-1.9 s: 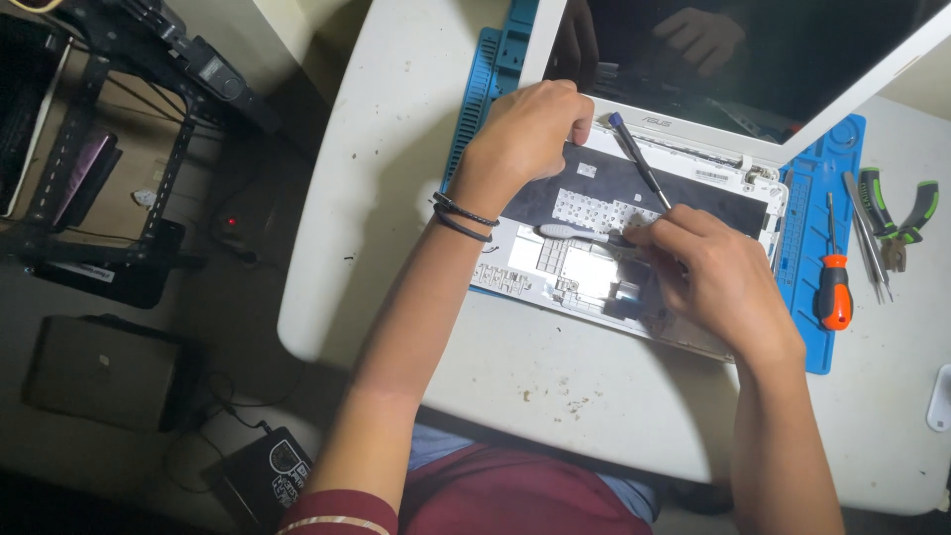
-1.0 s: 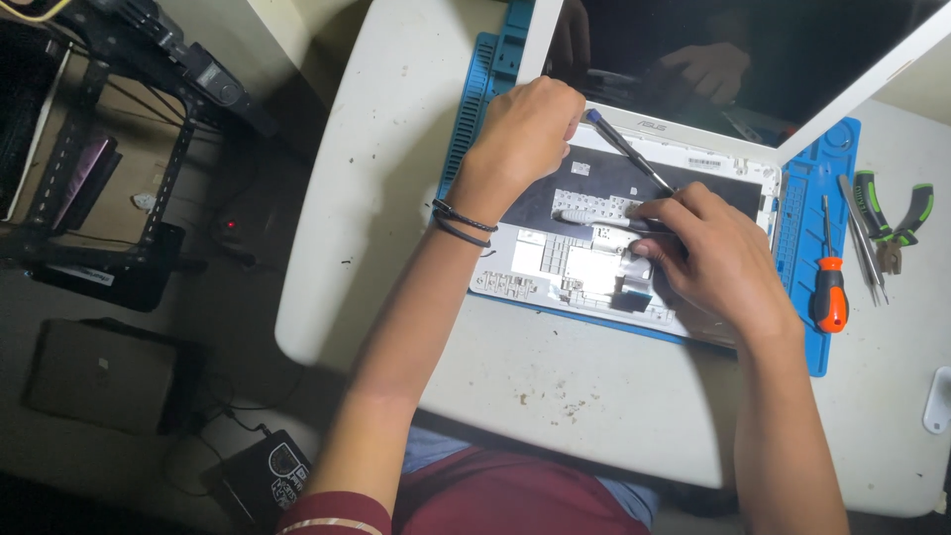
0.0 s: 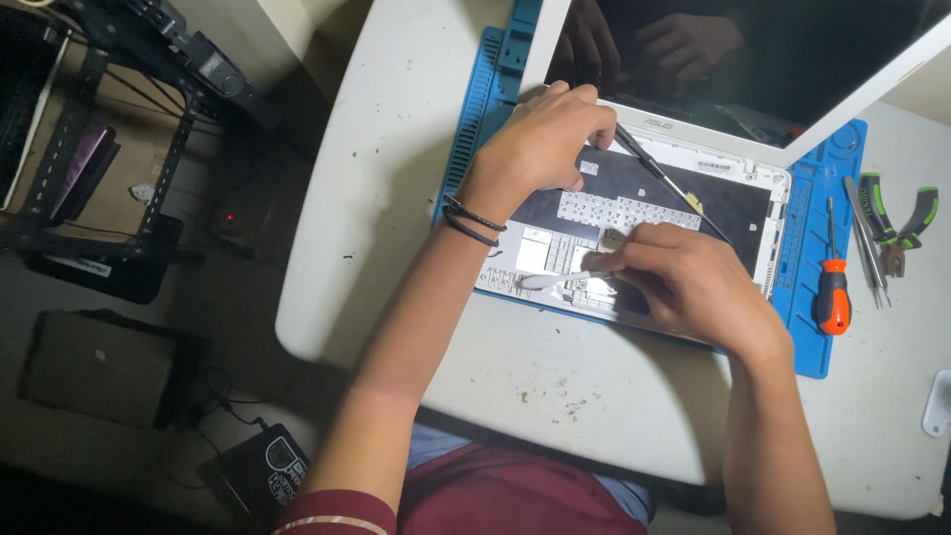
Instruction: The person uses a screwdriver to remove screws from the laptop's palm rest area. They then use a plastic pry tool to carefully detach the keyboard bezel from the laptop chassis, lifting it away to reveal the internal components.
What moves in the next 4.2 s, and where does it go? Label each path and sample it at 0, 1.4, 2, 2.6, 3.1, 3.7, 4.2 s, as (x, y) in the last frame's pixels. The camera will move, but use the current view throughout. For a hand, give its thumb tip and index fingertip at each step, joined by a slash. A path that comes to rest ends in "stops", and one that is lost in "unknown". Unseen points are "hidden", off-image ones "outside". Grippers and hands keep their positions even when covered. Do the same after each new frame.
white and black toothbrush: (606, 272) (622, 284) (601, 286) (612, 272) (581, 270) (572, 269) (585, 268)
right hand: (618, 274)/(598, 269) (652, 285)/(621, 283) (619, 280)/(588, 279) (665, 278)/(604, 267) (594, 271)/(574, 266) (594, 266)/(573, 262) (618, 262)/(598, 269)

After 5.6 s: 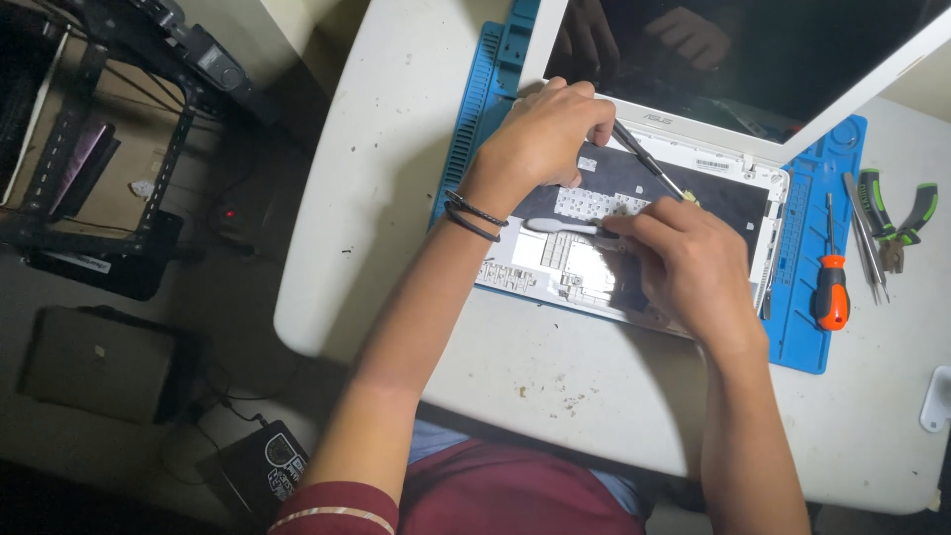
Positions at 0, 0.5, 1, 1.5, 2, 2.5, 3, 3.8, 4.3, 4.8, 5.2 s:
white and black toothbrush: (612, 232) (563, 264) (609, 252) (590, 232) (601, 225) (639, 210) (631, 202) (668, 251) (639, 245) (639, 248) (648, 252)
left hand: (569, 182)/(596, 146) (570, 184)/(595, 148) (569, 179)/(595, 146) (565, 177)/(589, 144) (566, 177)/(592, 145) (564, 168)/(592, 146) (567, 167)/(594, 146) (556, 158)/(592, 147) stops
right hand: (630, 224)/(609, 222) (589, 270)/(554, 256) (623, 252)/(605, 243) (601, 233)/(583, 222) (623, 225)/(597, 216) (664, 221)/(640, 206) (658, 211)/(635, 199) (699, 254)/(662, 242) (654, 250)/(628, 237) (667, 248)/(642, 240) (681, 249)/(652, 246)

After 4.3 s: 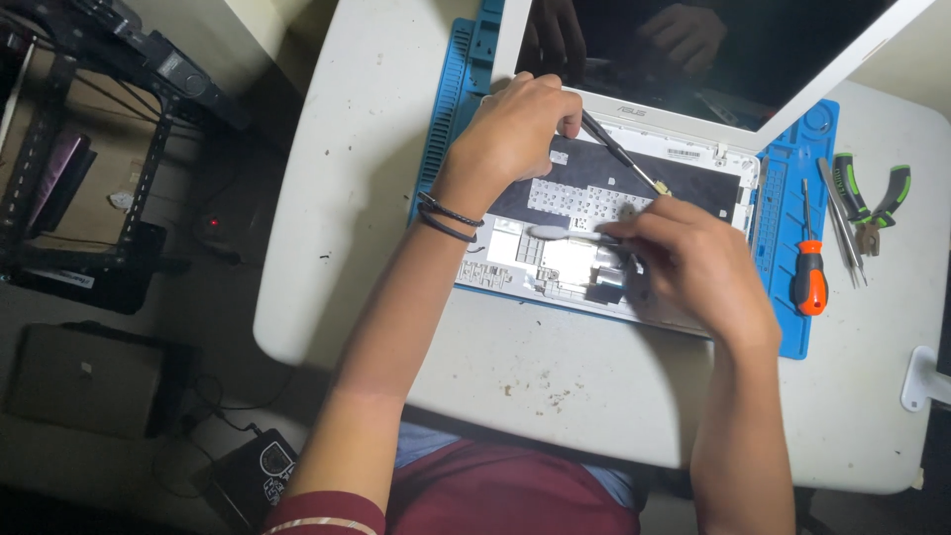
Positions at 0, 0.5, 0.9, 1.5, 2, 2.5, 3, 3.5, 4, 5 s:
white and black toothbrush: (615, 239) (616, 242) (624, 245) (628, 236) (633, 243) (658, 248) (599, 246) (635, 259) (624, 246) (628, 273)
left hand: (539, 155)/(570, 141) (536, 158)/(567, 140) (534, 155)/(568, 141) (533, 154)/(569, 141) (527, 161)/(571, 138) (540, 199)/(563, 143) (533, 179)/(569, 126) (530, 172)/(567, 131) (530, 159)/(571, 127) (533, 174)/(572, 124)
right hand: (630, 243)/(605, 232) (643, 241)/(618, 234) (657, 242)/(628, 239) (661, 230)/(634, 230) (661, 238)/(633, 236) (690, 248)/(658, 239) (628, 261)/(597, 243) (677, 263)/(639, 255) (656, 249)/(623, 234) (676, 277)/(630, 262)

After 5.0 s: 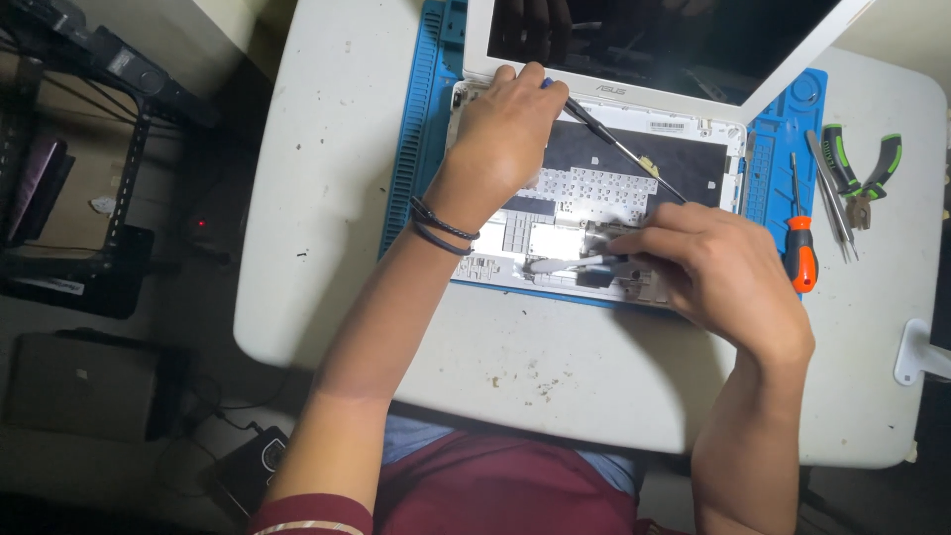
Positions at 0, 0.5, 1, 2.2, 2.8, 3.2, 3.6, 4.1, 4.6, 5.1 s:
white and black toothbrush: (612, 259) (602, 256) (649, 232) (647, 229) (729, 191) (708, 238) (614, 251) (589, 246) (646, 231) (637, 249)
left hand: (515, 160)/(553, 106) (519, 170)/(548, 116) (528, 185)/(545, 123) (526, 161)/(547, 127) (591, 301)/(620, 172) (584, 257)/(621, 160) (538, 206)/(574, 185) (540, 229)/(565, 182) (588, 189)/(576, 142) (602, 161)/(577, 122)
right hand: (661, 260)/(614, 247) (631, 248)/(601, 250) (671, 225)/(667, 226) (672, 211)/(669, 227) (768, 184)/(758, 208) (732, 222)/(727, 239) (620, 235)/(630, 236) (601, 223)/(615, 233) (669, 202)/(676, 221) (656, 221)/(663, 232)

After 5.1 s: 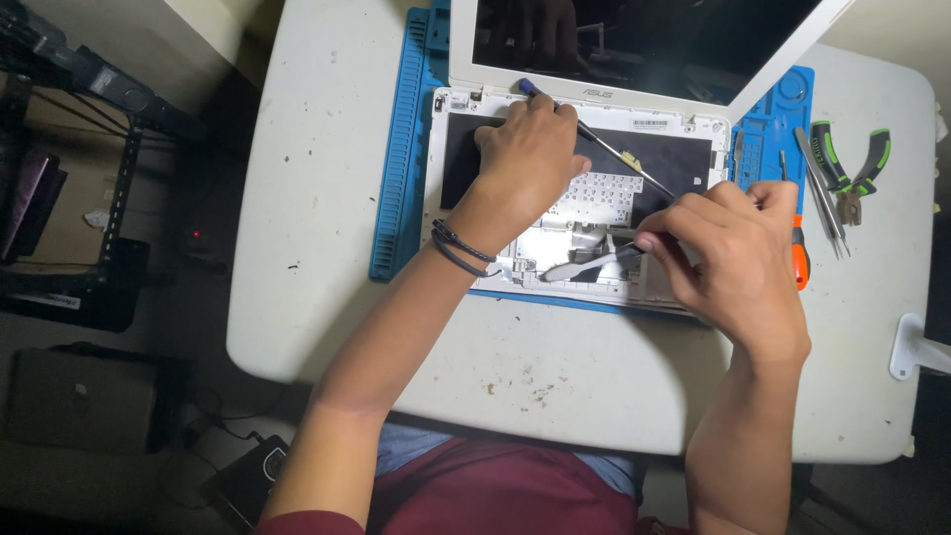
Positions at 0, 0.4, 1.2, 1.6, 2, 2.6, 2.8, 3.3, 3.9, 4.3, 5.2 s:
white and black toothbrush: (624, 253) (609, 262) (642, 272) (667, 277) (702, 269) (697, 271) (727, 260) (725, 255) (708, 267) (722, 240) (769, 186)
left hand: (589, 164)/(563, 125) (584, 205)/(565, 137) (576, 211)/(565, 140) (576, 210)/(557, 155) (573, 213)/(553, 169) (573, 213)/(552, 168) (573, 213)/(551, 168) (573, 213)/(552, 169) (573, 214)/(552, 171) (572, 213)/(553, 169) (567, 214)/(598, 129)
right hand: (642, 225)/(649, 236) (622, 239)/(634, 246) (651, 256)/(665, 260) (672, 263)/(686, 274) (714, 248)/(719, 271) (710, 248)/(711, 273) (752, 239)/(745, 260) (754, 230)/(747, 258) (722, 248)/(724, 269) (752, 218)/(743, 243) (801, 194)/(798, 206)

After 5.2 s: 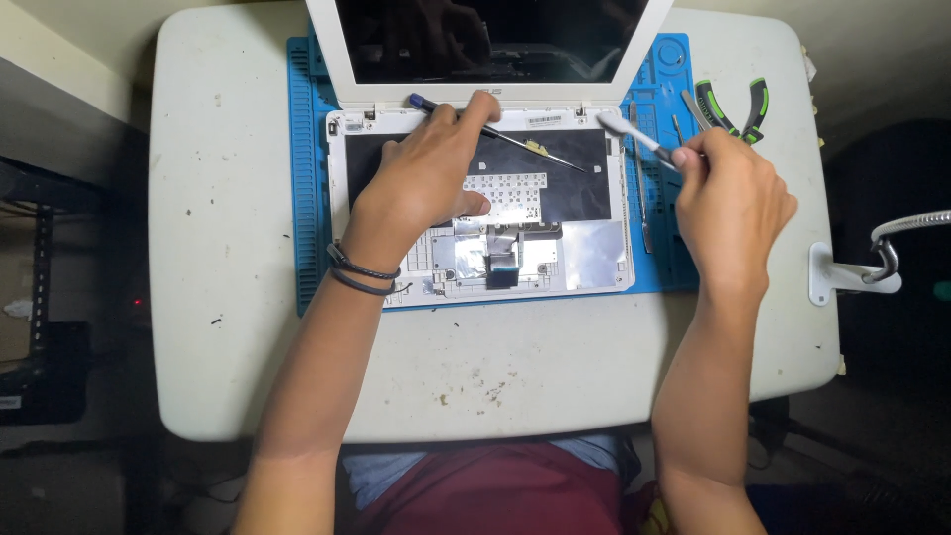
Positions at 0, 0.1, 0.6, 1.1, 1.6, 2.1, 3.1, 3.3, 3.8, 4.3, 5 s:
white and black toothbrush: (661, 152) (669, 150) (665, 148) (644, 161) (634, 176) (631, 173) (643, 232) (638, 220) (658, 258) (679, 274) (653, 260)
right hand: (690, 154)/(690, 166) (701, 156)/(697, 164) (691, 157)/(677, 147) (669, 175)/(659, 163) (650, 196)/(645, 178) (646, 190)/(639, 172) (655, 251)/(647, 233) (652, 245)/(642, 228) (676, 275)/(665, 262) (709, 276)/(687, 277) (674, 264)/(665, 275)

